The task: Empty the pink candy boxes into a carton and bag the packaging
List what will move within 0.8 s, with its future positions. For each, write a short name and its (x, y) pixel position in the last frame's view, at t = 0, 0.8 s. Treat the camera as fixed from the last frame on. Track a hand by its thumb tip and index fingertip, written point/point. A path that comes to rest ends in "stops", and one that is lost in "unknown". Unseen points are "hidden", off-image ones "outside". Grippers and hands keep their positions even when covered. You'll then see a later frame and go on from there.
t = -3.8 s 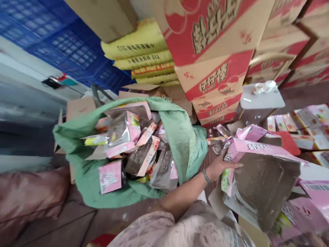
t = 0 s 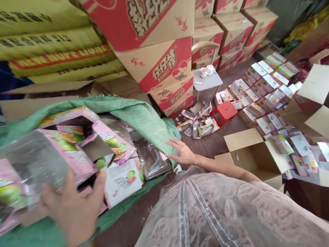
left hand: (107, 173)/(70, 160) (189, 122)/(183, 112)
right hand: (166, 156)/(165, 143) (211, 132)/(211, 128)

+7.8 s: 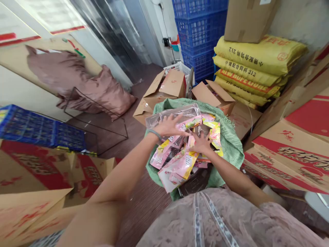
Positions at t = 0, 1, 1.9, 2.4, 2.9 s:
bunch of pink and yellow packaging with clear plastic: (185, 143) (186, 154) (190, 140) (180, 134) (180, 134)
left hand: (186, 136)/(179, 114) (201, 148)/(195, 138) (195, 133)/(187, 116) unknown
right hand: (187, 151)/(193, 133) (197, 156)/(202, 148) (198, 148)/(207, 134) (206, 171)/(214, 155) outside

